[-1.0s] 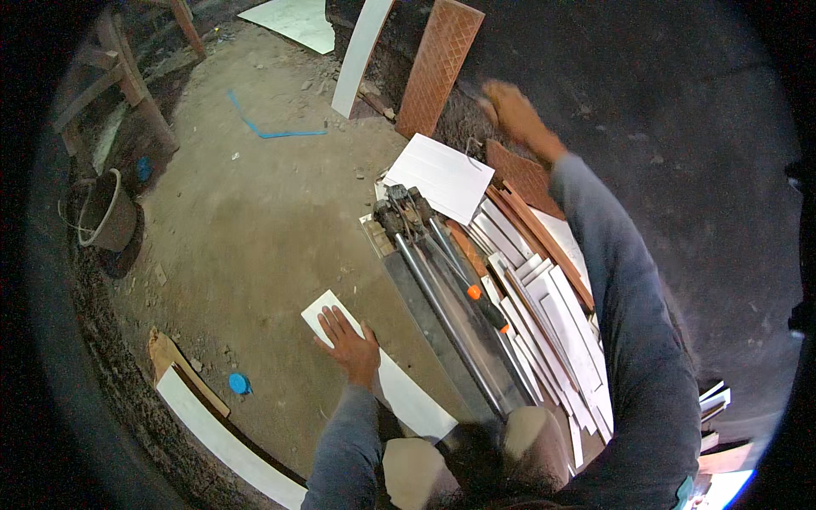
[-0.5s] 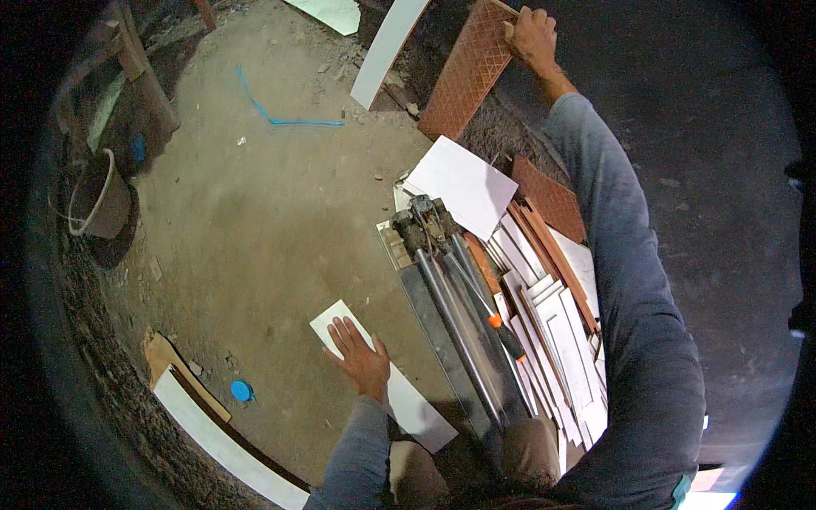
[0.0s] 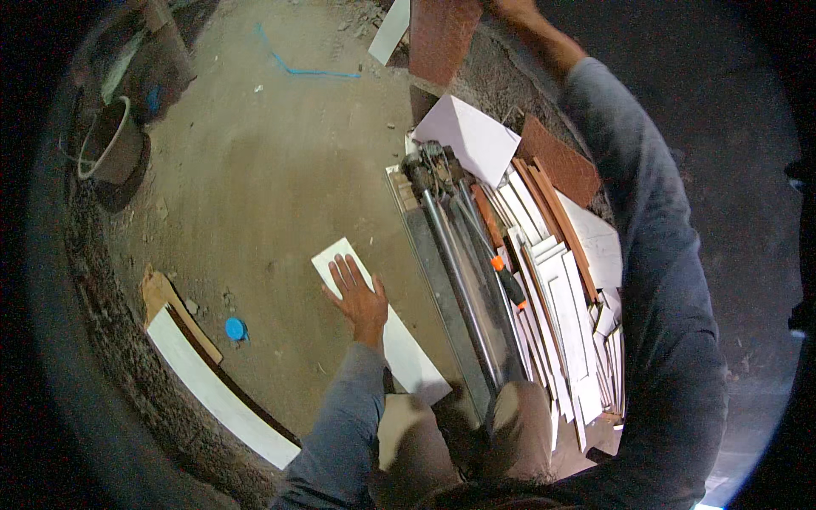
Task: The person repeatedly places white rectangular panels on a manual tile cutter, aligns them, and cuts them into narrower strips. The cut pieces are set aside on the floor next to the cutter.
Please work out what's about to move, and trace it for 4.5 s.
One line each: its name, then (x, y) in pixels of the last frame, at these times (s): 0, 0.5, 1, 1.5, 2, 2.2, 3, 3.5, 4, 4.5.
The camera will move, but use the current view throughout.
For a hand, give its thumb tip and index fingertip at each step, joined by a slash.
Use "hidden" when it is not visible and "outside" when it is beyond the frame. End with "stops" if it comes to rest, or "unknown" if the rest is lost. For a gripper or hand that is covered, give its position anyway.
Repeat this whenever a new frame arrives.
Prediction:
wide white rectangular tile: (444, 32) (435, 275) (412, 437) (351, 389) (352, 388) (383, 381) (430, 372) (432, 331) (463, 337) (461, 330)
white rectangular tile with brown back: (441, 34) (438, 296) (384, 456) (330, 411) (339, 414) (334, 406) stops
left hand: (376, 278)/(347, 257) (377, 272)/(347, 253) (362, 417)/(381, 390) (314, 399)/(331, 376) (309, 396)/(315, 386) (305, 399)/(305, 394) (404, 361)/(396, 345) (412, 320)/(420, 314) (432, 312)/(424, 302) (425, 310)/(418, 299)
right hand: outside (727, 104)/(710, 50) (486, 488)/(472, 484) (393, 407)/(394, 401) (402, 389)/(406, 386) (427, 378)/(428, 379) (481, 403)/(481, 386) (530, 390)/(528, 377) (533, 374)/(510, 386) (526, 369)/(507, 381)

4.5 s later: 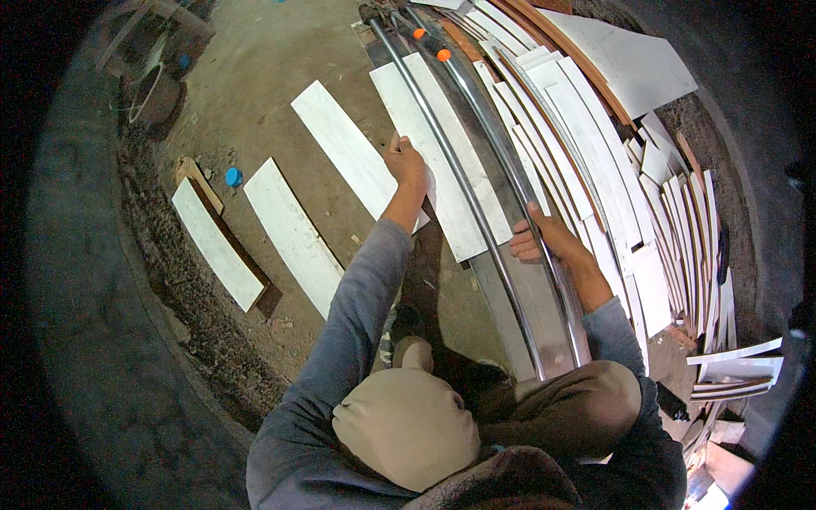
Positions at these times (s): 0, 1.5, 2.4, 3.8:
wide white rectangular tile: (444, 153) (438, 118) (439, 118) (445, 130)
left hand: (404, 137)/(401, 130) (406, 101)/(388, 89) (408, 102)/(392, 91) (462, 212)/(434, 182)
right hand: (534, 201)/(519, 229) (478, 127)/(488, 119) (481, 124)/(482, 117) (480, 120)/(480, 111)

